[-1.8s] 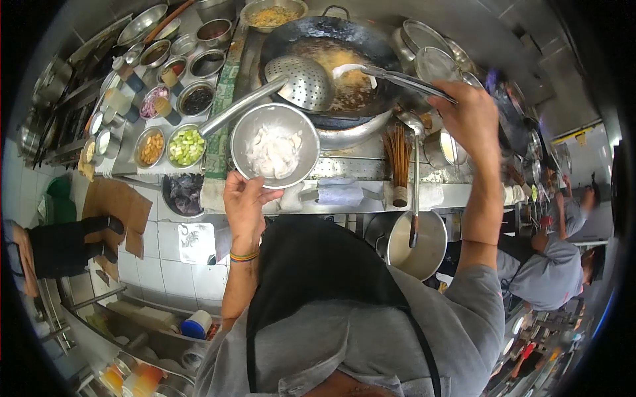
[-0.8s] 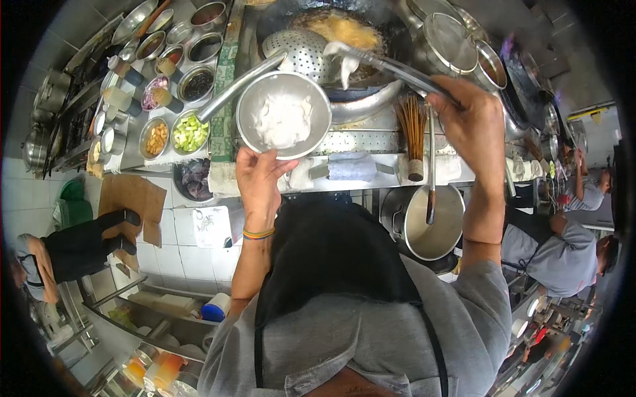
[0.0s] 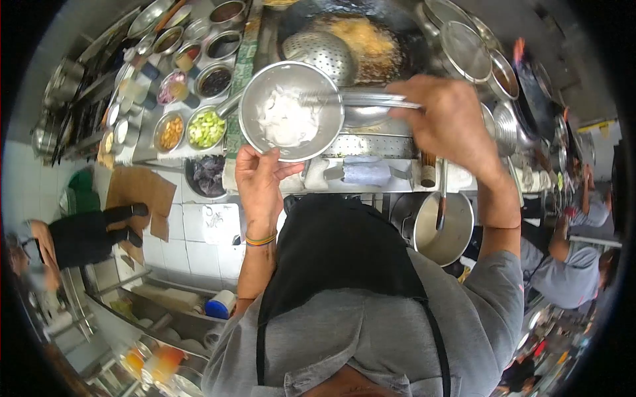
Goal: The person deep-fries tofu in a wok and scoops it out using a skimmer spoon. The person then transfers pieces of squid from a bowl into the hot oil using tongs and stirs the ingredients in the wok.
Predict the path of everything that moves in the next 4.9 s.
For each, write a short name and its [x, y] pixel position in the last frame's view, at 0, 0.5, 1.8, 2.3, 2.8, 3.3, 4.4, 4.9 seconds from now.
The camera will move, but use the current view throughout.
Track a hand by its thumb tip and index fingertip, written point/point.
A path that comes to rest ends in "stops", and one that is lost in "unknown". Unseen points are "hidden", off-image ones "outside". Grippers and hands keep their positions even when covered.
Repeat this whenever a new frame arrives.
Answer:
steel mixing bowl: [291, 111] [339, 100] [328, 106] [299, 122] [304, 123] [280, 133] [293, 97] [287, 115]
metal tongs: [363, 99] [409, 115] [393, 119] [413, 62] [341, 107] [363, 28] [332, 125] [413, 65]
left hand: [274, 148]/[269, 147] [314, 132]/[312, 129] [304, 141]/[302, 141] [282, 155]/[279, 152] [283, 158]/[276, 161] [269, 159]/[263, 161] [279, 136]/[272, 140] [276, 147]/[270, 150]
right hand: [399, 107]/[398, 87] [447, 140]/[448, 126] [427, 135]/[427, 118] [438, 79]/[442, 68] [391, 115]/[381, 90] [410, 41]/[406, 25] [380, 134]/[371, 112] [440, 81]/[442, 69]

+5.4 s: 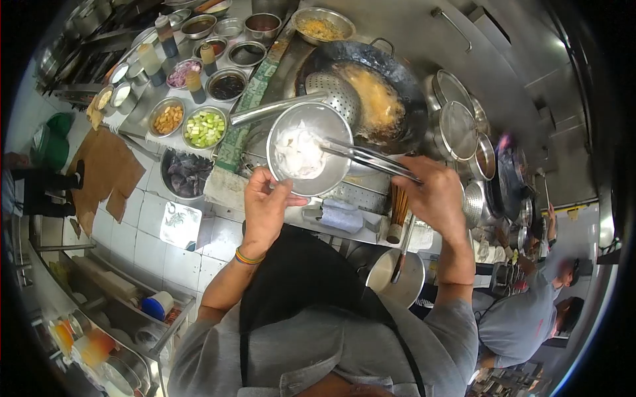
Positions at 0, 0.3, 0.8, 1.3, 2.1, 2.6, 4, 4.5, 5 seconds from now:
steel mixing bowl: [309, 149] [319, 149] [318, 146] [300, 148] [330, 160] [311, 154] [323, 148] [309, 160] [310, 155]
metal tongs: [370, 159] [356, 158] [342, 155] [403, 141] [366, 154] [374, 155] [375, 155] [429, 140] [358, 169]
battered squid piece: hidden hidden [301, 139] [340, 125] hidden hidden hidden hidden hidden
right hand: [401, 177]/[405, 160] [384, 177]/[387, 161] [372, 178]/[376, 162] [429, 172]/[434, 157] [402, 172]/[403, 153] [410, 173]/[410, 155] [407, 176]/[410, 158] [448, 171]/[453, 156] [392, 186]/[391, 170]

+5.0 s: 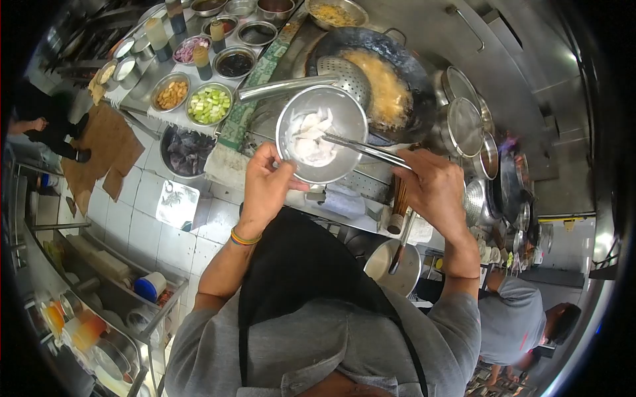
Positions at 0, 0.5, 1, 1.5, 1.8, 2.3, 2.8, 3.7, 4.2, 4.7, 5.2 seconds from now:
steel mixing bowl: [321, 134] [314, 132] [316, 122] [319, 120] [322, 135] [319, 129] [332, 138] [290, 129] [285, 112] [270, 108] [297, 109]
metal tongs: [370, 151] [434, 103] [366, 149] [405, 140] [457, 126] [436, 123] [384, 154] [426, 118] [330, 134] [400, 68] [420, 52]
battered squid piece: [314, 132] [406, 87] hidden hidden hidden hidden hidden hidden hidden hidden hidden
battered squid piece: hidden hidden [322, 138] [348, 121] [405, 95] hidden hidden hidden hidden hidden hidden
battered squid piece: hidden hidden hidden hidden hidden hidden hidden hidden [276, 120] [331, 57] [392, 44]
left hand: [293, 161]/[287, 159] [289, 156]/[282, 156] [291, 152]/[284, 153] [297, 147]/[289, 149] [300, 157]/[292, 158] [294, 157]/[288, 158] [301, 163]/[294, 164] [268, 162]/[262, 162] [256, 142]/[250, 143] [242, 135]/[237, 133] [258, 132]/[254, 129]
right hand: [404, 171]/[404, 154] [447, 123]/[453, 117] [402, 166]/[403, 149] [434, 167]/[439, 152] [469, 156]/[477, 145] [446, 146]/[453, 136] [421, 177]/[421, 158] [444, 143]/[451, 129] [371, 155]/[370, 133] [425, 97]/[433, 84] [431, 71]/[440, 69]

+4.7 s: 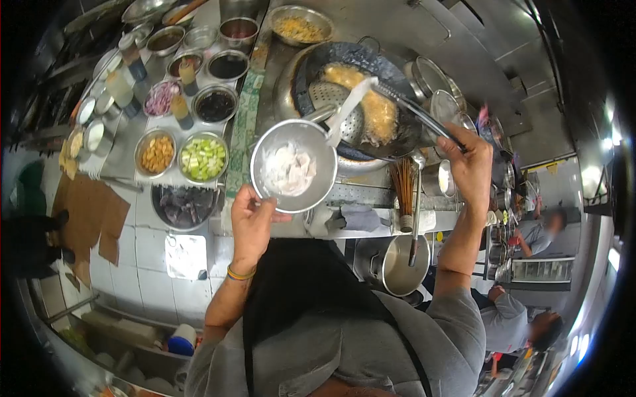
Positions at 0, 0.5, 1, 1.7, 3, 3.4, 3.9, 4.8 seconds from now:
steel mixing bowl: [293, 166] [326, 166] [376, 142] [365, 149] [376, 128] [373, 125] [407, 136] [360, 135]
metal tongs: [417, 112] [410, 69] [446, 149] [451, 119] [459, 124] [440, 93] [436, 141] [427, 72]
battered squid piece: [348, 105] [383, 66] hidden hidden hidden hidden hidden hidden
left hand: [273, 199]/[267, 199] [297, 198]/[292, 196] [354, 174]/[347, 176] [347, 176]/[343, 175] [362, 153]/[358, 152] [357, 154]/[353, 151] [389, 161]/[386, 160] [345, 168]/[339, 167]
right hand: [444, 140]/[448, 125] [423, 87]/[428, 82] [463, 165]/[465, 150] [463, 139]/[464, 133] [470, 143]/[470, 137] [445, 106]/[449, 107] [449, 155]/[450, 148] [432, 90]/[434, 88]

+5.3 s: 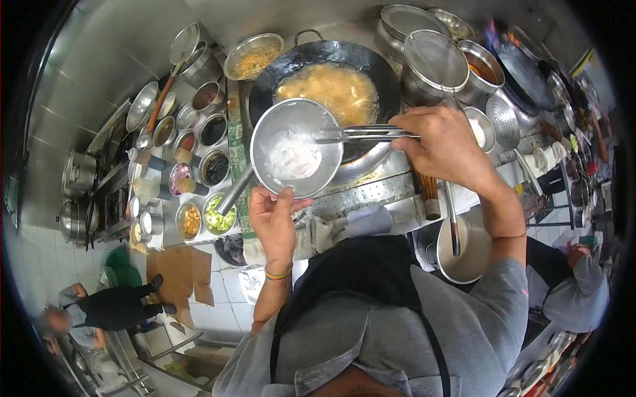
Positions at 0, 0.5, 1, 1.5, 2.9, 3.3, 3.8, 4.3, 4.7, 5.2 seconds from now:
steel mixing bowl: [296, 149] [292, 144] [280, 153] [267, 169] [293, 150] [292, 157] [269, 159] [267, 162] [272, 166] [256, 185]
metal tongs: [366, 134] [344, 146] [356, 85] [317, 53] [346, 143] [336, 133] [401, 85] [415, 94] [376, 127] [396, 97]
battered squid piece: hidden [297, 149] [302, 93] [302, 61] hidden hidden hidden hidden hidden hidden
battered squid piece: hidden hidden hidden hidden hidden [282, 142] [350, 109] hidden hidden hidden
left hand: [287, 189]/[281, 193] [282, 183]/[278, 186] [271, 189]/[266, 189] [262, 207]/[257, 209] [276, 189]/[272, 185] [276, 194]/[273, 186] [261, 193]/[256, 194] [257, 203]/[252, 204] [261, 206]/[256, 207] [250, 224]/[245, 225]
right hand: [400, 140]/[397, 123] [379, 155]/[379, 141] [397, 102]/[395, 88] [342, 58]/[346, 54] [397, 151]/[390, 142] [385, 143]/[378, 125] [428, 106]/[430, 90] [437, 113]/[439, 99] [398, 137]/[401, 130] [420, 113]/[421, 101]

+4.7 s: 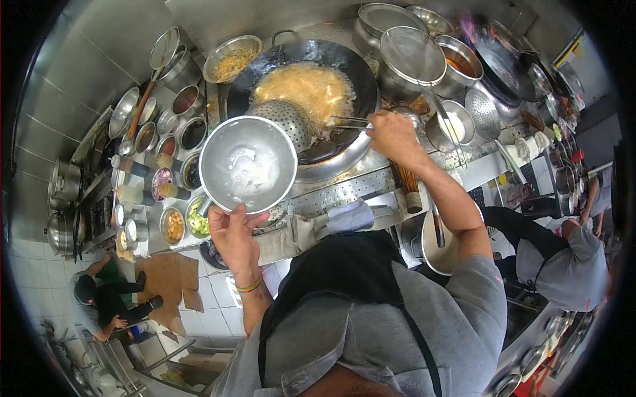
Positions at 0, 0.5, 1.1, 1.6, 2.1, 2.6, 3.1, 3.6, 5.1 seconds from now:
steel mixing bowl: [247, 165] [233, 185] [230, 186] [275, 165] [293, 146] [257, 165] [249, 170] [218, 188] [440, 296]
metal tongs: [352, 123] [369, 91] [370, 107] [384, 108] [335, 150] [293, 161] [279, 173] [329, 119] [478, 352]
left hand: [239, 205]/[234, 206] [229, 223]/[225, 225] [227, 226]/[223, 225] [273, 207]/[270, 208] [291, 190]/[287, 194] [255, 206]/[252, 203] [249, 210]/[245, 212] [222, 223]/[219, 223] [429, 288]/[428, 284]
right hand: [373, 132]/[376, 124] [394, 106]/[395, 95] [388, 117]/[392, 106] [408, 130]/[409, 118] [376, 169]/[370, 141] [337, 175]/[327, 159] [319, 184]/[307, 168] [357, 137]/[359, 122] [462, 357]/[461, 355]

